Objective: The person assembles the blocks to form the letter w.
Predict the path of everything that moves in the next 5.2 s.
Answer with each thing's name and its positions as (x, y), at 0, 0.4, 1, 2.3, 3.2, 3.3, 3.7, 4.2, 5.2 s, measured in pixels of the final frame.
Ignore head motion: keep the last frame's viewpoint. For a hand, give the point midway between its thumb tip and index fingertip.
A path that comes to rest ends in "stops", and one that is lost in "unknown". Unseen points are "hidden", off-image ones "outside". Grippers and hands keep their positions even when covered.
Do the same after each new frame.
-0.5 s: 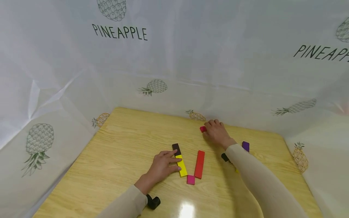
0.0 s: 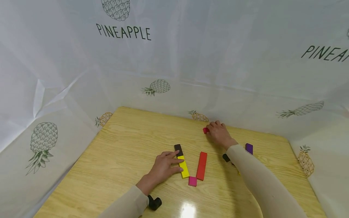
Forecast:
small pink square block: (206, 130) (207, 131) (206, 131) (211, 134) (212, 146) (212, 147) (212, 149) stops
left hand: (184, 167) (184, 167) (184, 168) (184, 167) (184, 167) (184, 167) (184, 166) (185, 166) (207, 170)
right hand: (209, 132) (210, 133) (210, 133) (214, 136) (215, 148) (215, 149) (215, 151) stops

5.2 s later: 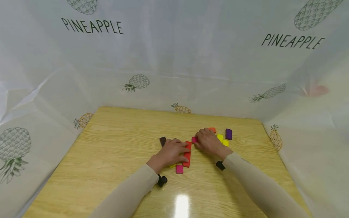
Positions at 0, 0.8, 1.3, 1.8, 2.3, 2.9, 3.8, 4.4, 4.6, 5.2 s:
right hand: (198, 142) (197, 141) (197, 141) (197, 141) (203, 138) (216, 138) (222, 142) (213, 134) stops

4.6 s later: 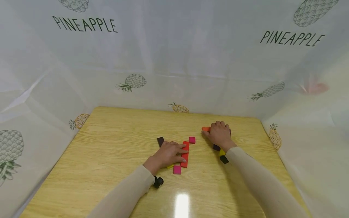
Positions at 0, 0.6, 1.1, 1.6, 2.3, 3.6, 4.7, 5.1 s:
orange rectangular block: (207, 129) (208, 131) (209, 131) (209, 132) (203, 145) (198, 148) stops
right hand: (210, 133) (210, 132) (213, 134) (212, 134) (206, 146) (200, 150) (200, 149) (206, 144)

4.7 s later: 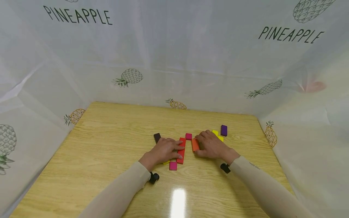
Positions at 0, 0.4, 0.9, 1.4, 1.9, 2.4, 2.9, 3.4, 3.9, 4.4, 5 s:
yellow rectangular block: hidden hidden (213, 135) (213, 135) (214, 135) (213, 135) (212, 134) (204, 147) (200, 160) (197, 159) (197, 159)
right hand: (197, 146) (203, 141) (215, 136) (217, 135) (217, 135) (217, 136) (215, 136) (206, 149) (202, 163) (198, 163) (198, 163)

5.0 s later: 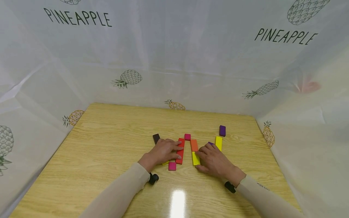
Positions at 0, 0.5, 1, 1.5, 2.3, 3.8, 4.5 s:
left hand: (183, 155) (183, 155) (183, 155) (184, 155) (197, 157) (200, 158) (200, 159)
right hand: (197, 163) (197, 162) (197, 162) (199, 161) (211, 154) (215, 149) (215, 152)

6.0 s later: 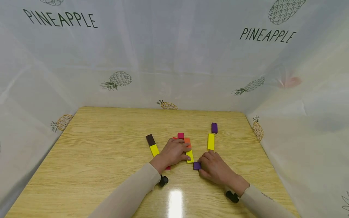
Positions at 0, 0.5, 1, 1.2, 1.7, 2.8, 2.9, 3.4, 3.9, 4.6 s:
yellow rectangular block: (211, 142) (211, 142) (211, 142) (211, 142) (211, 142) (210, 144) (210, 144) (206, 146) (203, 153) (203, 154)
right hand: (201, 169) (201, 169) (202, 164) (206, 158) (215, 146) (213, 145) (214, 146) (210, 148) (207, 155) (206, 157)

